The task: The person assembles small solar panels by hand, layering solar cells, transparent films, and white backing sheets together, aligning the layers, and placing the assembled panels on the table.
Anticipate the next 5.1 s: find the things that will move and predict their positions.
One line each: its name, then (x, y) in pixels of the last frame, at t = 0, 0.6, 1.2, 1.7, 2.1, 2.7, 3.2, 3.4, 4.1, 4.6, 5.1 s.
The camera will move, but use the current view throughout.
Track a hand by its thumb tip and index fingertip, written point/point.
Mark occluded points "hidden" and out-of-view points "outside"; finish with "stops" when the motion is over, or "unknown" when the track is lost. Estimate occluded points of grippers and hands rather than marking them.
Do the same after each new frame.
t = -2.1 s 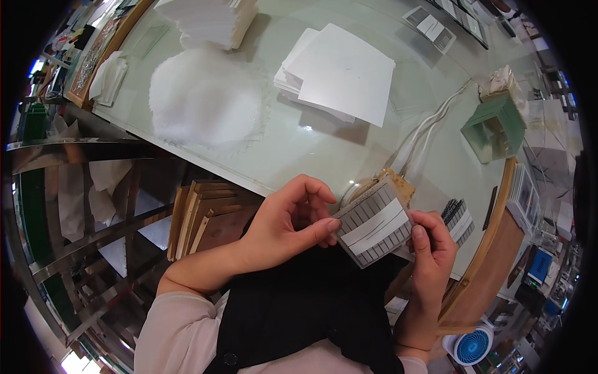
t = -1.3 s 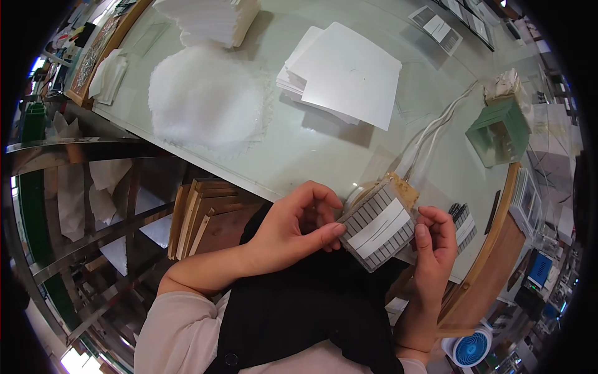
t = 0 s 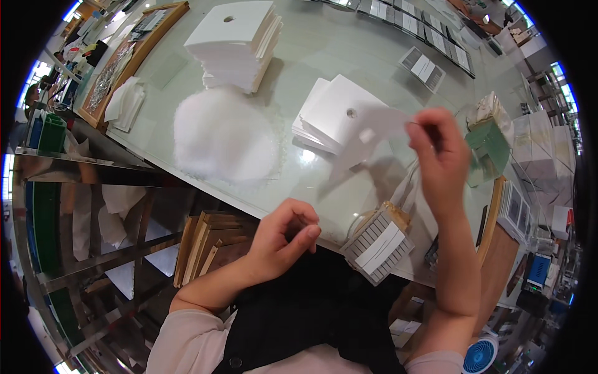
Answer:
small solar panel assembly: (378, 247) (378, 247) hidden hidden hidden (390, 246) (386, 245) (386, 245) (386, 244) (386, 244) (382, 252)
white backing sheet with hole: (367, 137) (381, 287) (378, 249) (376, 248) (374, 248) hidden hidden hidden hidden hidden hidden
left hand: (317, 233)/(316, 223) (322, 268)/(326, 263) (340, 257)/(338, 227) (341, 256)/(338, 223) (331, 250)/(341, 252) (339, 266)/(353, 238) (338, 266)/(354, 241) (338, 266)/(354, 242) (338, 264)/(353, 242) (339, 262)/(354, 241) (333, 273)/(344, 249)
right hand: (410, 130)/(412, 121) (421, 283)/(429, 279) (418, 248)/(416, 233) (414, 247)/(417, 228) (414, 253)/(412, 244) (431, 247)/(420, 236) (433, 240)/(418, 232) (431, 239)/(417, 232) (431, 238)/(417, 232) (431, 237)/(417, 231) (433, 244)/(416, 236)

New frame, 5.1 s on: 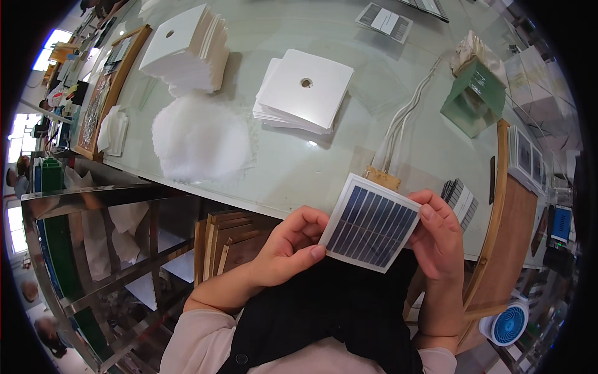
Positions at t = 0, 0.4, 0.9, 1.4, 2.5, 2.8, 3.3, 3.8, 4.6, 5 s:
small solar panel assembly: (370, 223) (369, 229) (371, 222) (380, 213) (378, 213) (378, 215) (373, 219) (374, 217) (375, 221) (373, 223)
left hand: (321, 253)/(329, 226) (322, 264)/(334, 215) (323, 254)/(334, 207) (331, 256)/(332, 229) (333, 251)/(336, 242) (334, 253)/(336, 242) (335, 257)/(336, 243) (337, 254)/(335, 247) (334, 251)/(334, 246) (332, 249)/(328, 235)
right hand: (429, 207)/(409, 201) (425, 203)/(398, 200) (425, 213)/(405, 199) (414, 217)/(405, 192) (407, 223)/(401, 194) (407, 225)/(402, 196) (400, 224)/(394, 197) (403, 221)/(404, 197) (398, 230)/(408, 207) (398, 232)/(408, 206)

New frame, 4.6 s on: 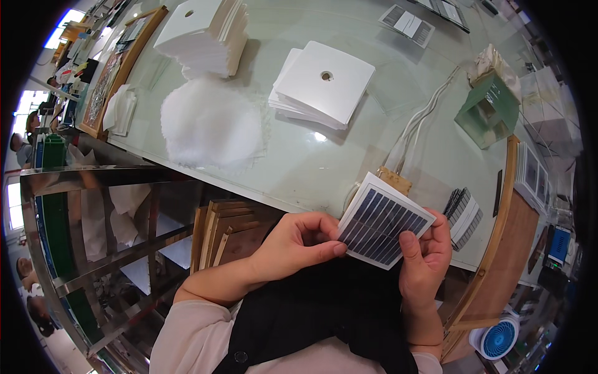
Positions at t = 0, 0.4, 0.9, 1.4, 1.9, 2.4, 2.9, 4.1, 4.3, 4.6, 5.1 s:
small solar panel assembly: (384, 223) (382, 224) (379, 225) (379, 227) (376, 223) (377, 223) (378, 223) (382, 211) (387, 226) (543, 221) (539, 194)
left hand: (340, 250)/(340, 245) (339, 248)/(335, 233) (342, 249)/(349, 221) (347, 246)/(349, 210) (346, 245)/(340, 209) (348, 240)/(342, 207) (346, 240)/(342, 219) (353, 223)/(356, 215) (359, 245)/(360, 215) (277, 203)/(277, 196) (269, 181)/(266, 180)
right hand: (406, 234)/(417, 211) (407, 236)/(418, 211) (407, 232)/(422, 202) (416, 231)/(424, 207) (409, 226)/(417, 207) (411, 225)/(415, 205) (411, 222)/(413, 207) (409, 244)/(406, 225) (411, 250)/(413, 236) (544, 245)/(544, 240) (543, 206)/(542, 203)

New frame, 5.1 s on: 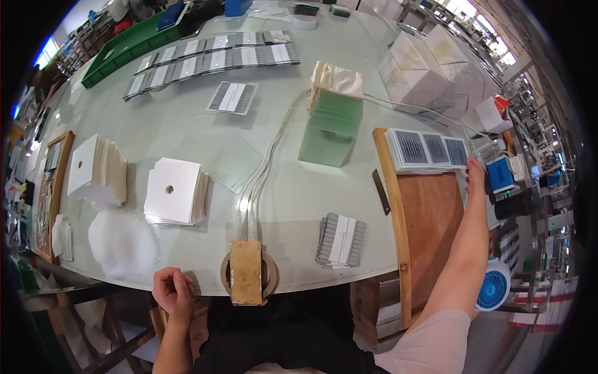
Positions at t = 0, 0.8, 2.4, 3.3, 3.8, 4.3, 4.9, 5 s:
clear glass square: hidden (347, 112) (228, 264) (250, 272) (258, 270) stops
translucent film sheet: hidden hidden (235, 325) (262, 272) (263, 270) (256, 272) stops
left hand: (176, 272)/(175, 271) (193, 267)/(192, 266) (200, 356)/(208, 359) (237, 297)/(232, 291) (240, 303)/(232, 289) (229, 296)/(219, 286) (219, 291)/(213, 282) (219, 291)/(214, 281)
right hand: (466, 159)/(464, 157) (360, 134)/(367, 125) (251, 323)/(237, 301) (273, 256)/(267, 240) (278, 251)/(273, 233) (300, 291)/(304, 262) (349, 262)/(361, 213) (351, 262)/(362, 213)

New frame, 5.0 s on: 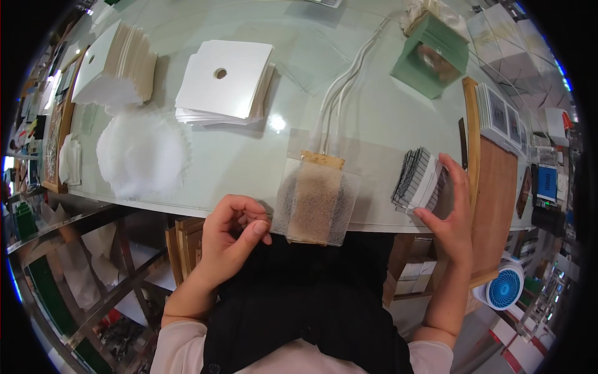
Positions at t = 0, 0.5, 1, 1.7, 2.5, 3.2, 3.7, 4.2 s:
gray solar cell with white strip: (425, 182) (426, 183) (437, 189) (301, 204) (312, 204) (313, 203) (310, 201) (296, 207)
left hand: (262, 224)/(257, 210) (264, 225)/(263, 212) (262, 225)/(262, 212) (279, 231)/(270, 218) (286, 228)/(273, 216) (283, 229)/(273, 218) (278, 227)/(268, 218) (259, 227)/(256, 225)
right hand: (418, 211)/(444, 159) (417, 212)/(444, 156) (421, 217)/(455, 159) (333, 212)/(351, 150) (363, 176)/(360, 159) (365, 176)/(361, 161) (367, 174)/(360, 159) (277, 65)/(286, 39)

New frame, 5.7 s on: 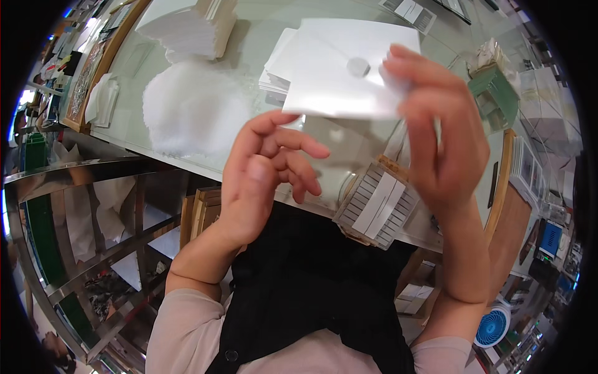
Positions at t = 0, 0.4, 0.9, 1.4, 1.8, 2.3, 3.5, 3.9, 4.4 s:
white backing sheet with hole: (355, 68) (385, 240) (434, 265) (418, 258) (417, 258) (443, 289) (379, 209) stops
left hand: (271, 148)/(290, 110) (328, 234)/(339, 218) (335, 226)/(323, 203) (343, 228)/(331, 205) (343, 226)/(333, 206) (346, 308)/(348, 276) (332, 230)/(329, 211) (335, 225)/(327, 202) (335, 224)/(330, 207)
right hand: (412, 98)/(411, 92) (447, 233)/(452, 226) (432, 195)/(422, 192) (419, 195)/(417, 205) (420, 194)/(419, 204) (510, 233)/(478, 243) (427, 199)/(419, 189) (422, 193)/(418, 182) (423, 192)/(419, 187)

